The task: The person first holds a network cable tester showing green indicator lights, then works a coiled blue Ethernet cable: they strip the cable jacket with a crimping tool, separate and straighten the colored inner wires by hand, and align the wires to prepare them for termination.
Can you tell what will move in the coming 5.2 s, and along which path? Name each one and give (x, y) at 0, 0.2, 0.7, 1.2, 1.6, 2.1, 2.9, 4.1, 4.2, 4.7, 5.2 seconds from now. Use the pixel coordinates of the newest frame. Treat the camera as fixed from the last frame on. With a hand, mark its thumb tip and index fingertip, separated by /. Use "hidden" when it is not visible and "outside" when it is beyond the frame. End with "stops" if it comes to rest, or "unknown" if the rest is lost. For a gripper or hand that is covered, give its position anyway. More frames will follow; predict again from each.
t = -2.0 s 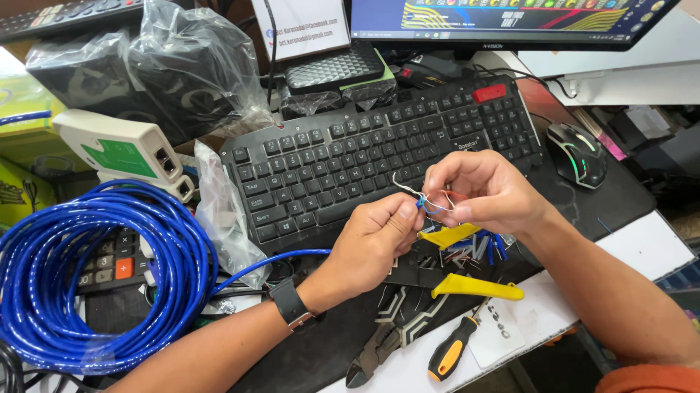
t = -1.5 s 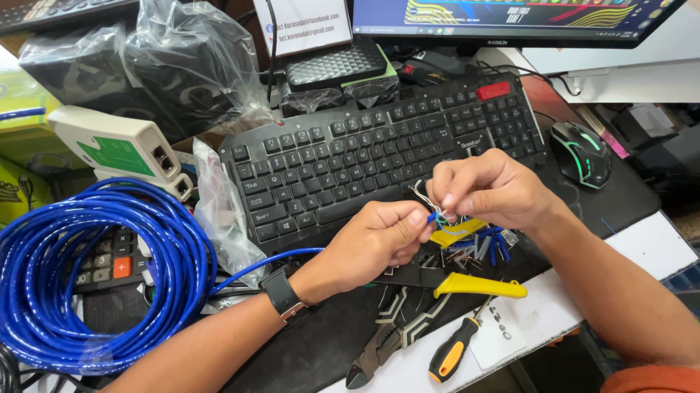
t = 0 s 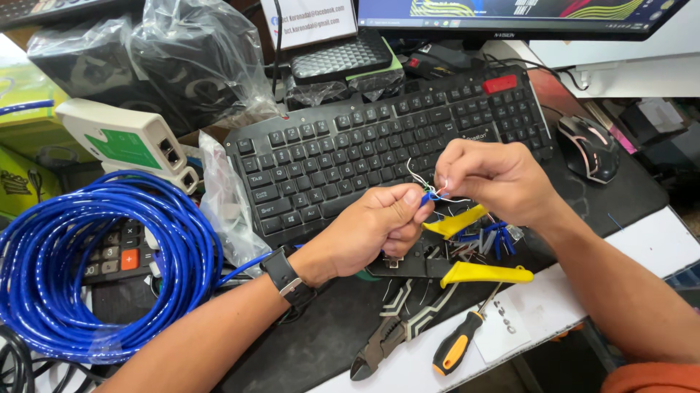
blue Ethernet cable with stripped end: (427, 198) (427, 197) (431, 201) (430, 198) (425, 193) (438, 201) (444, 204) (418, 186) stops
left hand: (417, 190)/(415, 219) (417, 191)/(416, 221) (421, 194)/(419, 223) (419, 191)/(416, 221) (415, 187)/(413, 216) (429, 201)/(433, 218) (437, 209)/(433, 225) (409, 184)/(411, 214) stops
right hand: (451, 188)/(451, 185) (454, 188)/(449, 185) (454, 198)/(447, 190) (454, 202)/(456, 191) (446, 208)/(443, 190) (443, 215)/(452, 205) (466, 197)/(464, 197) (470, 180)/(455, 171) (471, 178)/(455, 172) (465, 186)/(455, 177) (463, 180)/(445, 171)

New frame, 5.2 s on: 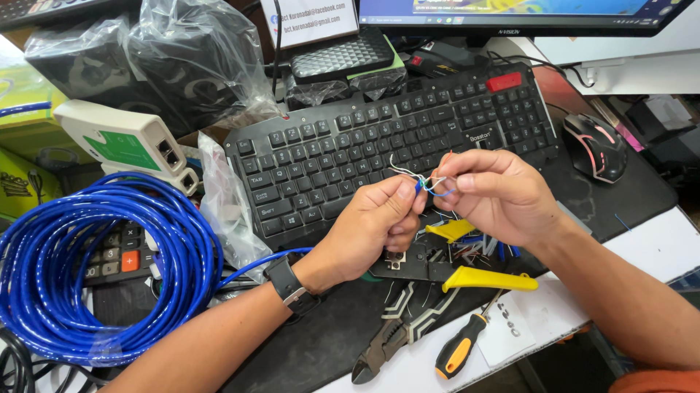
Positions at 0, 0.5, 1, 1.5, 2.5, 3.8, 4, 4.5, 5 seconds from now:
blue Ethernet cable with stripped end: (419, 187) (420, 188) (432, 207) (456, 220) (441, 190) (445, 212) (448, 224) (444, 208) (454, 204)
left hand: (409, 184)/(414, 213) (410, 185)/(414, 215) (422, 201)/(418, 230) (446, 217)/(436, 249) (435, 198)/(447, 209) (439, 216)/(447, 210) (442, 227)/(452, 222) (439, 222)/(446, 209) (443, 215)/(447, 193)
right hand: (468, 182)/(449, 173) (460, 190)/(447, 181) (445, 197)/(440, 193) (480, 198)/(468, 205) (460, 193)/(455, 184) (454, 196)/(457, 196) (452, 196)/(461, 198) (462, 159)/(456, 165) (430, 226)/(419, 227)

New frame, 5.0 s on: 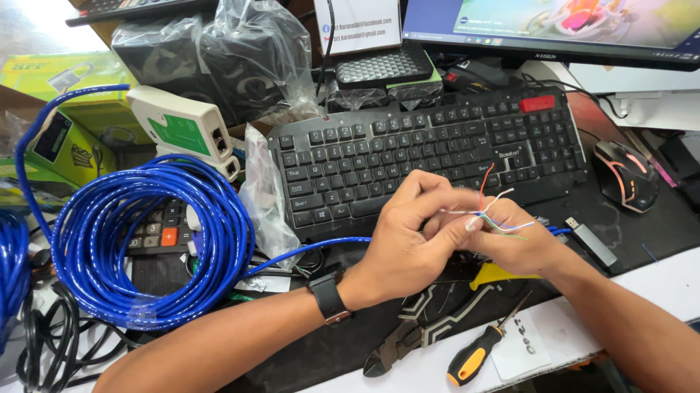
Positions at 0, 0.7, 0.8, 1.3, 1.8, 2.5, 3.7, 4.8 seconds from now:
blue Ethernet cable with stripped end: (479, 215) (479, 204) (478, 204) (467, 213) (475, 225) (463, 225) (454, 230) (467, 222)
left hand: (469, 222)/(475, 201) (462, 209)/(455, 205) (466, 222)/(464, 212) (431, 231)/(456, 210) (453, 234)/(472, 228) (450, 231)/(468, 218) (442, 187)/(437, 200) (439, 239)/(463, 215)
right hand: (452, 235)/(441, 236) (458, 220)/(446, 223) (455, 219)/(447, 228) (449, 224)/(442, 232) (452, 237)/(440, 241) (450, 236)/(442, 238) (442, 243)/(438, 245) (445, 238)/(442, 237)

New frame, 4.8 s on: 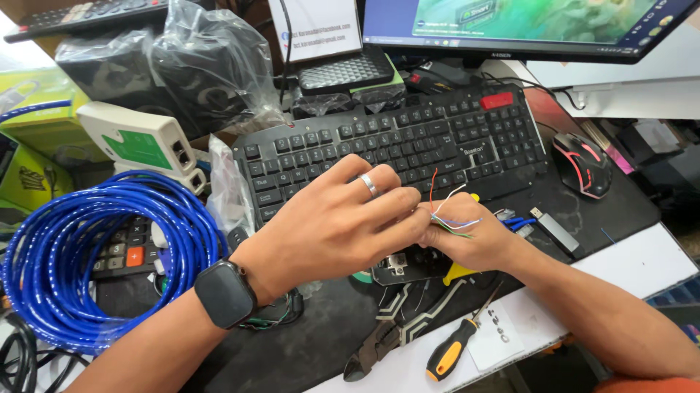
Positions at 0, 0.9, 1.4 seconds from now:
blue Ethernet cable with stripped end: (431, 218) (420, 234) (421, 226)
left hand: (403, 236)/(422, 212) (388, 237)/(409, 242) (403, 211)/(423, 209)
right hand: (414, 235)/(412, 235) (409, 252)/(405, 246) (409, 244)/(403, 244)

